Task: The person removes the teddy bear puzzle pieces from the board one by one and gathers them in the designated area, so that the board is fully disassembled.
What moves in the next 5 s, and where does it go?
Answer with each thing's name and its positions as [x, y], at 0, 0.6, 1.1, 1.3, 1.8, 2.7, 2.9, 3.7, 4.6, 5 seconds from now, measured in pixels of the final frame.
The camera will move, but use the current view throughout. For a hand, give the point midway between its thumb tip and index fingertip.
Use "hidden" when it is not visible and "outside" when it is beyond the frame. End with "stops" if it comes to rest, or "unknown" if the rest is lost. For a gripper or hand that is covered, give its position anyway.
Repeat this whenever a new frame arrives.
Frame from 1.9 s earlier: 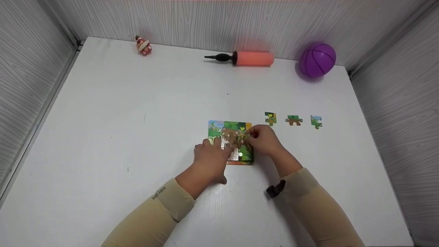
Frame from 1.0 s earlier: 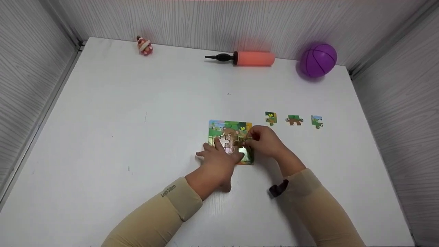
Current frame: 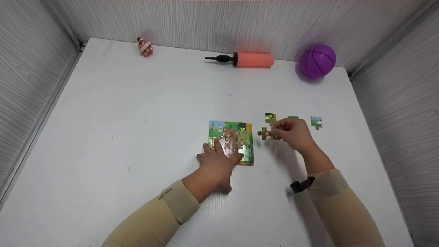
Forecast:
brown and green edge puzzle piece: [268, 134] [318, 122] [339, 125] [341, 126] [338, 127] [335, 126] [335, 125] hidden [334, 125] [334, 125]
right hand: [268, 126] [322, 114] [340, 119] [342, 121] [341, 123] [331, 125] [331, 124] [323, 120] [254, 140] [243, 153]

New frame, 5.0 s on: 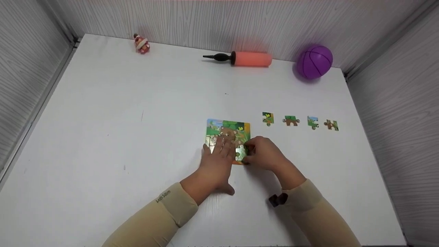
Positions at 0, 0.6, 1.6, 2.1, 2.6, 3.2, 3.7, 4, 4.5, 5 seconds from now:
green leafy corner puzzle piece: [242, 154] [242, 154] [242, 152] [242, 152] [239, 150] [242, 152] [242, 153] [242, 151] [257, 138] [270, 136]
right hand: [240, 152] [241, 153] [241, 146] [237, 146] [233, 146] [241, 145] [242, 150] [240, 149] [256, 138] [270, 133]

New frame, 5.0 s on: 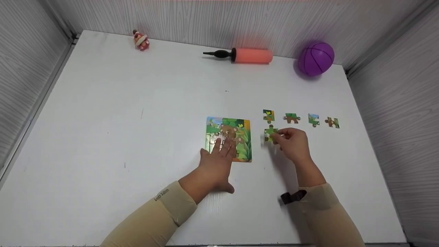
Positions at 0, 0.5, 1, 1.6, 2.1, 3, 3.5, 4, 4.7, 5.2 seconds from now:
right hand: [271, 131] [274, 132] [272, 133] [273, 133] [272, 133] [273, 132] [248, 141] [237, 152] [234, 145] [234, 144]

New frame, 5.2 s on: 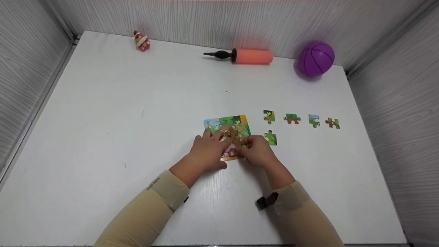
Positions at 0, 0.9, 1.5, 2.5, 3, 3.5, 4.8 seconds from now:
pink and brown puzzle piece: [234, 149] [250, 145] [273, 137] [299, 139] stops
right hand: [235, 144] [251, 138] [275, 130] [302, 131] [300, 135] [296, 136] [255, 135]

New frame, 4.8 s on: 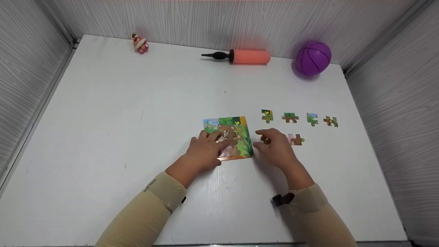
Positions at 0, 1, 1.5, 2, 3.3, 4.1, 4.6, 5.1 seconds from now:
yellow and brown corner puzzle piece: hidden [220, 155] [222, 152] [223, 148] [247, 142] [298, 134] [319, 134] [317, 138]
left hand: [224, 148] [225, 147] [225, 146] [224, 146] [222, 146] [219, 148] [212, 149] [212, 148]
right hand: [253, 134] [220, 154] [220, 152] [222, 150] [252, 144] [301, 138] [320, 137] [319, 141]

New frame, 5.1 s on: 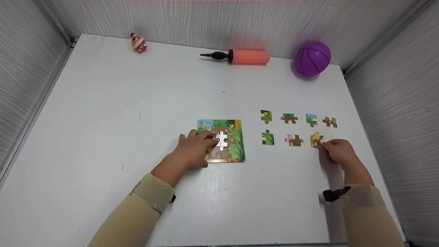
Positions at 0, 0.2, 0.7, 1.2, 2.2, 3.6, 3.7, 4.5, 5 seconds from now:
brown bear center puzzle piece: [222, 140] [222, 140] [222, 140] [222, 140] [222, 139] [225, 139] [228, 140] [276, 127] [314, 127]
right hand: [318, 142] [319, 143] [317, 143] [289, 130] [222, 135] [228, 133] [232, 133] [278, 126] [317, 128]

